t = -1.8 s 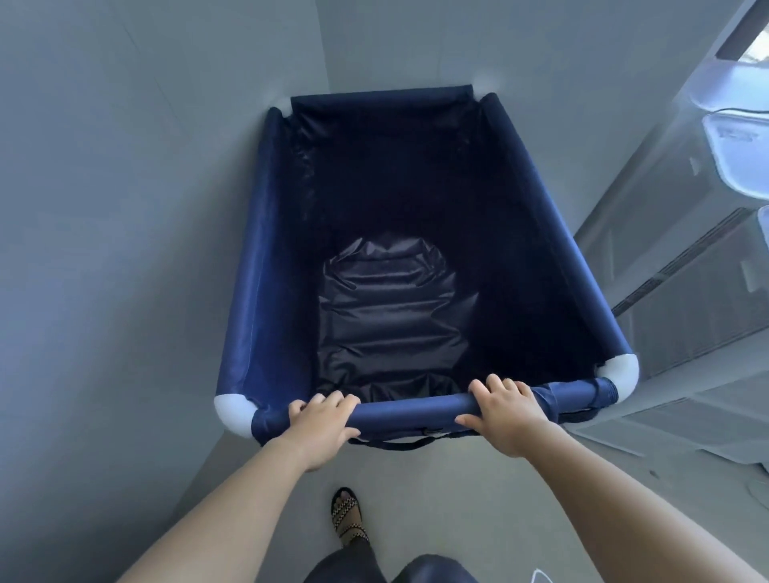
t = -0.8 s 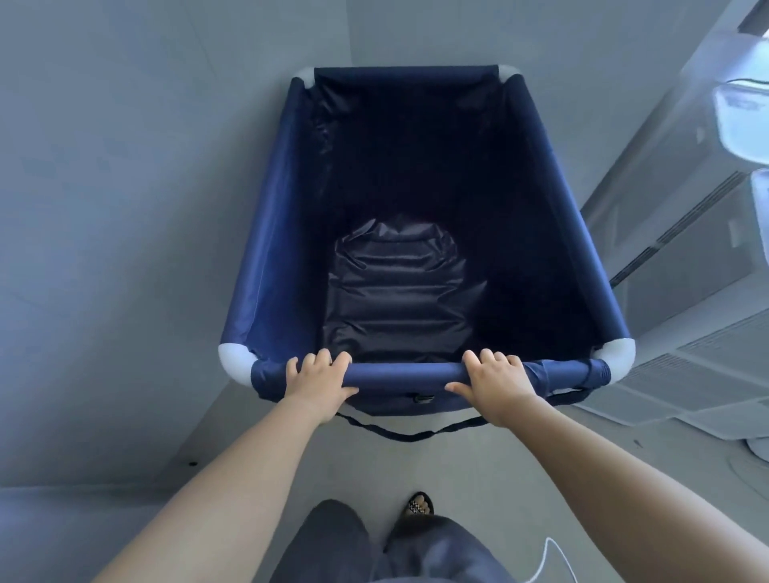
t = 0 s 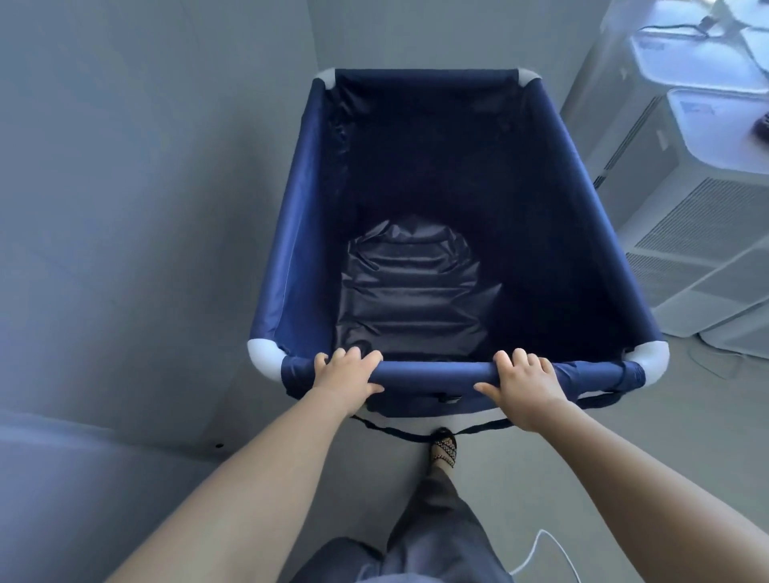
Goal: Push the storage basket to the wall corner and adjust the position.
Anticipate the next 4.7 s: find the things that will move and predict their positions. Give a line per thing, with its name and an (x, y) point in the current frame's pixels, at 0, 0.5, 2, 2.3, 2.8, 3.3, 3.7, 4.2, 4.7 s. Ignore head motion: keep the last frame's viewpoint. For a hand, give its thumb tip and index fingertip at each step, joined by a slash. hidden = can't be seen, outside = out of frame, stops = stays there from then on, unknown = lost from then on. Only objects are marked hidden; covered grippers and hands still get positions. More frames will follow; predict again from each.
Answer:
navy blue fabric storage basket cart: (442, 228) (455, 248) (405, 144) (396, 135) (410, 134) (415, 129) (400, 118) (391, 115) (371, 130)
left hand: (382, 379)/(373, 362) (372, 390)/(363, 370) (338, 264)/(335, 253) (331, 254)/(326, 241) (364, 253)/(360, 242) (360, 244)/(345, 234) (334, 221)/(325, 214) (313, 209)/(311, 202) (316, 243)/(312, 233)
right hand: (477, 379)/(499, 364) (470, 402)/(482, 388) (408, 266)/(427, 261) (396, 257)/(416, 253) (412, 254)/(432, 255) (407, 246)/(428, 246) (377, 226)/(399, 232) (362, 219)/(378, 222) (372, 241)/(387, 241)

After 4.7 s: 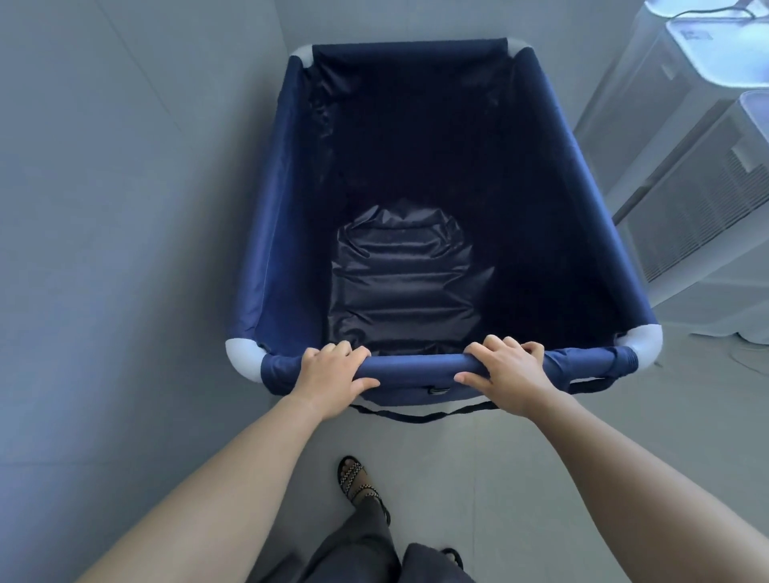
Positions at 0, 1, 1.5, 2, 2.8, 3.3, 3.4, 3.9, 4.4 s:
navy blue fabric storage basket cart: (427, 214) (406, 193) (385, 177) (399, 168) (405, 167) (402, 171) (399, 172) (380, 174) (373, 173)
left hand: (377, 375)/(364, 355) (378, 348)/(366, 330) (318, 316)/(314, 299) (323, 296)/(317, 282) (328, 307)/(320, 293) (328, 309)/(322, 294) (321, 312)/(320, 296) (287, 310)/(286, 296) (316, 295)/(308, 300)
right hand: (455, 370)/(466, 356) (453, 334)/(463, 318) (389, 317)/(404, 310) (410, 314)/(424, 305) (418, 314)/(430, 304) (418, 319)/(434, 309) (416, 318)/(433, 311) (409, 316)/(423, 313) (384, 304)/(406, 315)

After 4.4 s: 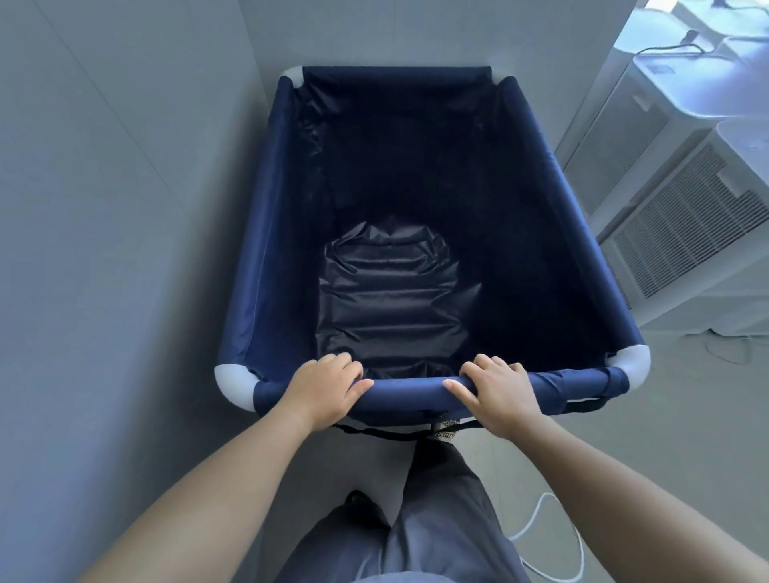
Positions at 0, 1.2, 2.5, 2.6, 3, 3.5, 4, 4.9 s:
navy blue fabric storage basket cart: (415, 236) (416, 223) (428, 223) (430, 223) (433, 227) (433, 229) (435, 233) (422, 223)
left hand: (367, 377)/(354, 380) (373, 382)/(348, 378) (368, 368)/(347, 363) (368, 368)/(345, 364) (367, 365)/(345, 367) (366, 365)/(344, 367) (374, 360)/(345, 367) (373, 360)/(367, 339)
right hand: (448, 379)/(463, 383) (448, 373)/(469, 378) (445, 366)/(469, 373) (445, 365)/(469, 374) (445, 365)/(468, 373) (444, 365)/(468, 372) (443, 366)/(467, 373) (440, 361)/(445, 346)

